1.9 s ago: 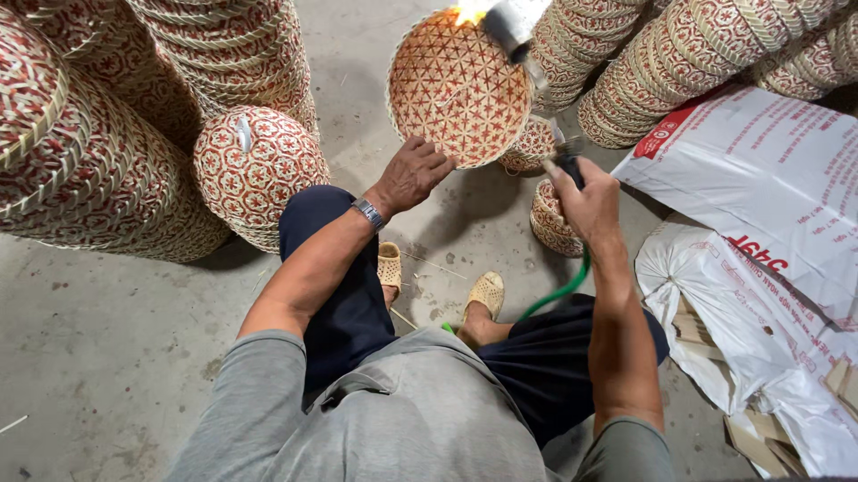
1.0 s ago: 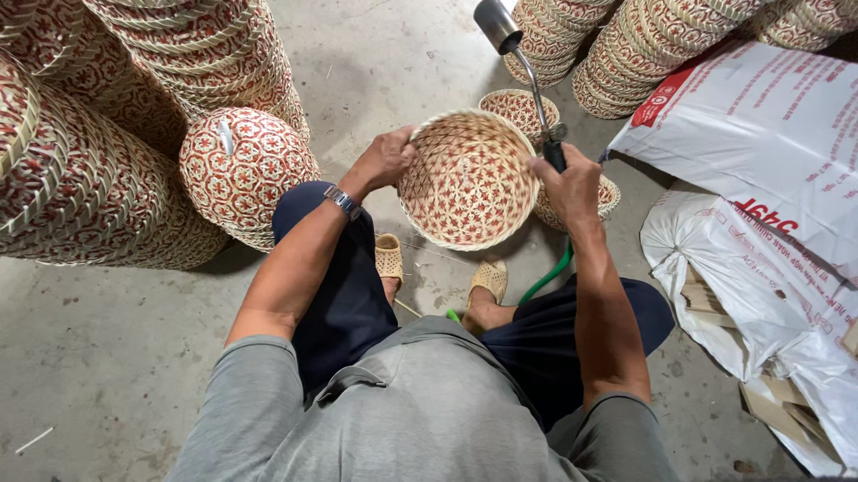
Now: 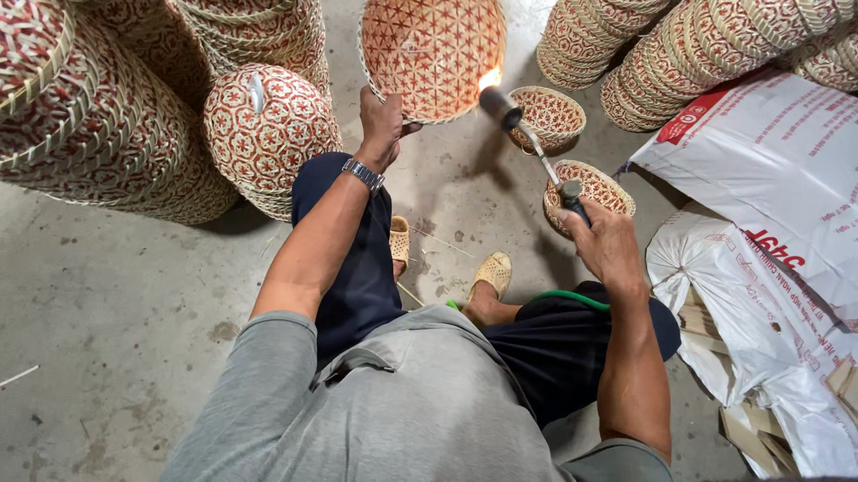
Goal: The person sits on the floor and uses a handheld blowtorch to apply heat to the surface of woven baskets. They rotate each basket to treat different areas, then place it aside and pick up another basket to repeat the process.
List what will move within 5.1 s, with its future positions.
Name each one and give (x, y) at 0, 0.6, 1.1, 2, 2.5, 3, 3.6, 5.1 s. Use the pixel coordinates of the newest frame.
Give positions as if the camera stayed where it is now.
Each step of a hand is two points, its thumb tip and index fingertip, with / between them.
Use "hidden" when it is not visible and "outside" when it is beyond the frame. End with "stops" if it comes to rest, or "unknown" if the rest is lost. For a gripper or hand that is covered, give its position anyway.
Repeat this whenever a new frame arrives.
blowtorch with green hose: (542, 155) (555, 145) (589, 130) (566, 135) (580, 134) (585, 135) (722, 104) (673, 79)
red and cream woven basket: (432, 51) (421, 48) (404, 39) (258, 130) (274, 115) (268, 122) (258, 116) (258, 116)
red and cream woven basket: (546, 118) (546, 118) (546, 118) (546, 118) (546, 118) (546, 118) (546, 118) (469, 112)
left hand: (399, 89)/(392, 82) (385, 91)/(403, 103) (360, 86)/(380, 99) (267, 183)/(209, 178) (235, 81)/(233, 74) (279, 100)/(239, 72) (381, 73)/(373, 24) (465, 147)/(459, 138)
right hand: (561, 211)/(571, 212) (575, 207)/(578, 229) (598, 199)/(593, 213) (570, 189)/(568, 206) (582, 192)/(577, 201) (583, 191)/(578, 202) (683, 147)/(680, 161) (650, 132)/(651, 143)

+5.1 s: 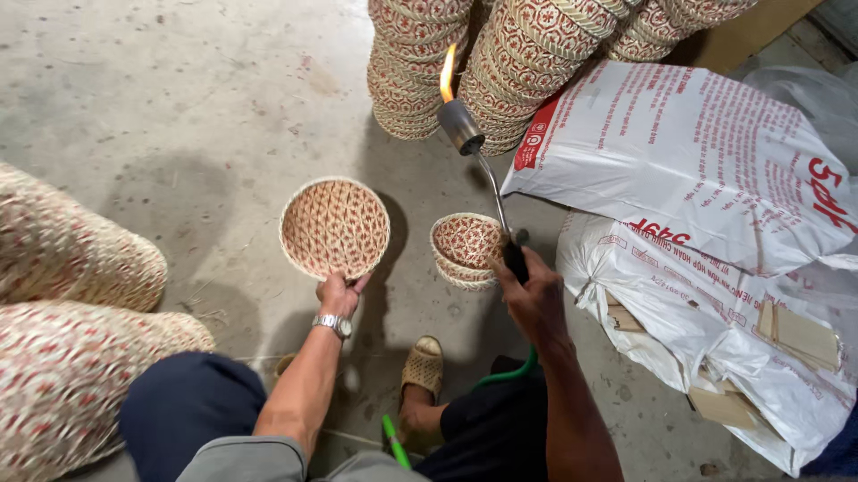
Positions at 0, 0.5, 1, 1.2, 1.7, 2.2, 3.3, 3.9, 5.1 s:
blowtorch with green hose: (496, 198) (391, 295) (364, 315) (373, 304) (397, 277) (350, 282) (372, 292) (378, 279) (449, 250)
red and cream woven basket: (335, 229) (172, 209) (192, 223) (213, 221) (252, 216) (279, 218) (263, 217) (264, 218) (359, 286)
left hand: (344, 271)/(337, 259) (187, 265)/(160, 249) (188, 285)/(171, 264) (203, 289)/(188, 266) (229, 287)/(219, 262) (244, 292)/(243, 266) (237, 286)/(209, 254) (240, 286)/(227, 262) (323, 372)/(317, 333)
right hand: (495, 262)/(503, 266) (430, 358)/(433, 338) (403, 374)/(412, 364) (404, 362)/(414, 339) (426, 336)/(441, 329) (377, 336)/(397, 317) (399, 339)/(417, 327) (400, 341)/(416, 326) (423, 314)/(443, 318)

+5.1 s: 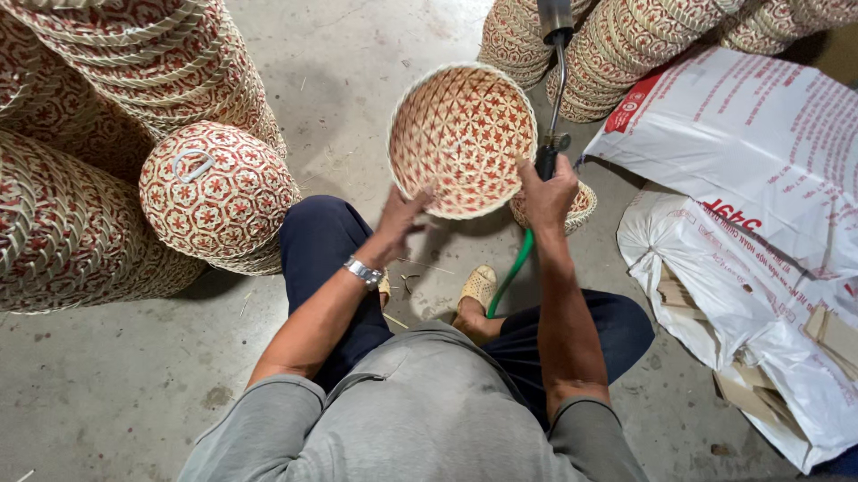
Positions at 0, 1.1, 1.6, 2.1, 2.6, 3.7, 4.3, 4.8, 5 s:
blowtorch with green hose: (558, 96) (464, 179) (467, 178) (445, 172) (492, 169) (518, 162) (524, 166) (520, 174) (514, 175)
red and cream woven basket: (463, 141) (438, 124) (407, 101) (397, 92) (371, 82) (396, 98) (396, 104) (404, 120) (397, 125)
left hand: (429, 189)/(419, 176) (390, 161)/(382, 137) (369, 157)/(351, 133) (365, 155)/(343, 130) (347, 133)/(320, 120) (335, 88)/(338, 66) (347, 82)/(360, 62) (395, 82)/(410, 73) (401, 101)/(412, 80)
right hand: (520, 155)/(534, 165) (485, 220)/(495, 217) (488, 223)/(496, 218) (468, 213)/(478, 211) (510, 223)/(513, 220) (534, 206)/(541, 233) (545, 211)/(543, 229) (546, 218)/(545, 241) (543, 222)/(535, 233)

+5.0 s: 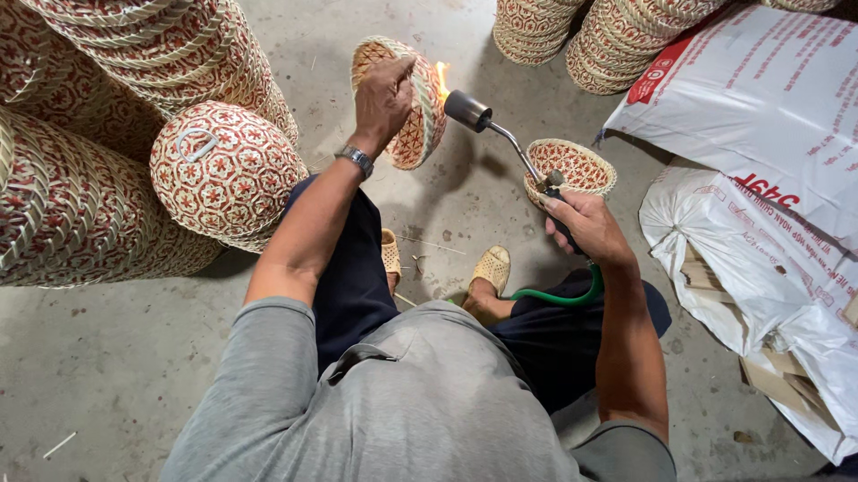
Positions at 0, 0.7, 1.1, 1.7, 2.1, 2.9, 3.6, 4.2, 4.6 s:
blowtorch with green hose: (521, 153) (534, 134) (543, 124) (545, 114) (530, 119) (496, 144) (524, 112) (493, 126) (509, 117)
red and cream woven basket: (399, 102) (418, 113) (400, 99) (391, 62) (389, 57) (378, 42) (374, 40) (396, 48) (402, 53)
left hand: (403, 76)/(414, 54) (391, 83)/(397, 83) (346, 66)/(358, 63) (312, 61)/(332, 49) (316, 63)/(335, 52) (319, 62)/(322, 53) (322, 37)/(331, 30) (350, 55)/(358, 45) (360, 57)/(369, 48)
right hand: (552, 202)/(544, 214) (558, 177)/(555, 197) (570, 167)/(573, 194) (577, 166)/(575, 189) (564, 171)/(564, 195) (535, 186)/(533, 201) (556, 158)/(553, 181) (532, 170)/(530, 187) (548, 162)/(547, 181)

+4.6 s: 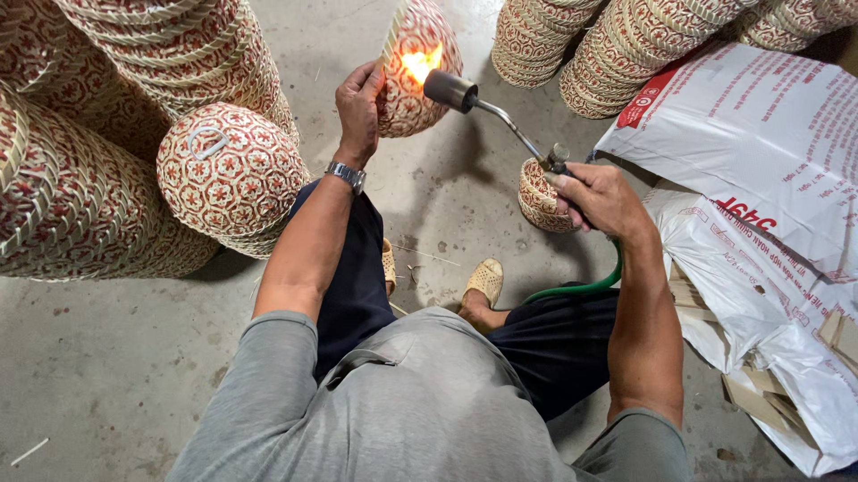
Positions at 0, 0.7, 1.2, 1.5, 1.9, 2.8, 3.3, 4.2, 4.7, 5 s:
blowtorch with green hose: (519, 134) (542, 137) (547, 122) (534, 143) (522, 142) (702, 167) (829, 154) (711, 138) (526, 149) (521, 163)
red and cream woven basket: (418, 68) (395, 59) (390, 72) (297, 111) (196, 161) (209, 156) (222, 169) stops
red and cream woven basket: (544, 186) (544, 186) (544, 186) (544, 186) (544, 186) (544, 186) (544, 186) (493, 212) (477, 204) (462, 222)
red and cream woven basket: (540, 214) (540, 214) (540, 214) (540, 214) (540, 214) (540, 214) (540, 214) (523, 226) (507, 230) (503, 229)
left hand: (377, 69)/(386, 62) (337, 61)/(354, 57) (334, 78)/(321, 58) (226, 158)/(201, 132) (134, 222)/(130, 201) (248, 181)/(154, 162) (460, 165)/(457, 122) (512, 222)/(494, 229) (484, 196)/(491, 204) (464, 204)/(462, 220)
right hand: (555, 178)/(553, 196) (570, 182)/(568, 199) (563, 173)/(559, 191) (548, 193)/(544, 209) (537, 192)/(534, 208) (663, 181)/(664, 191) (742, 188)/(748, 184) (646, 184)/(656, 190) (502, 204)/(536, 191) (520, 213)/(536, 216)

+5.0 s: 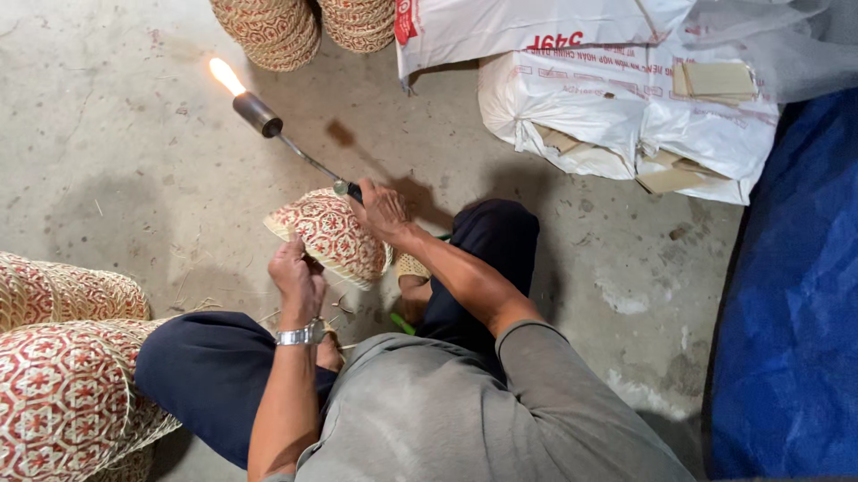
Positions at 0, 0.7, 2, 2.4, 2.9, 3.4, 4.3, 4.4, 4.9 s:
blowtorch with green hose: (308, 159) (300, 160) (302, 139) (300, 151) (291, 153) (283, 161) (244, 175) (244, 194) (261, 176)
red and cream woven basket: (316, 241) (180, 198) (183, 157) (197, 166) (206, 172) (175, 154) (191, 144) (186, 148) (174, 158)
red and cream woven basket: (343, 225) (321, 157) stops
left hand: (292, 234)/(302, 248) (105, 228)/(126, 235) (25, 235)/(53, 214) (39, 226)/(77, 232) (64, 223)/(96, 246) (53, 223)/(87, 223) (108, 206)/(123, 191) (102, 209)/(110, 195) (88, 228)/(91, 206)
right hand: (347, 199)/(363, 190) (358, 200)/(372, 203) (362, 167)/(386, 187) (362, 175)/(388, 191) (346, 174)/(372, 186) (332, 182)/(358, 193) (296, 195)/(322, 204) (301, 208)/(330, 217) (320, 198)/(346, 208)

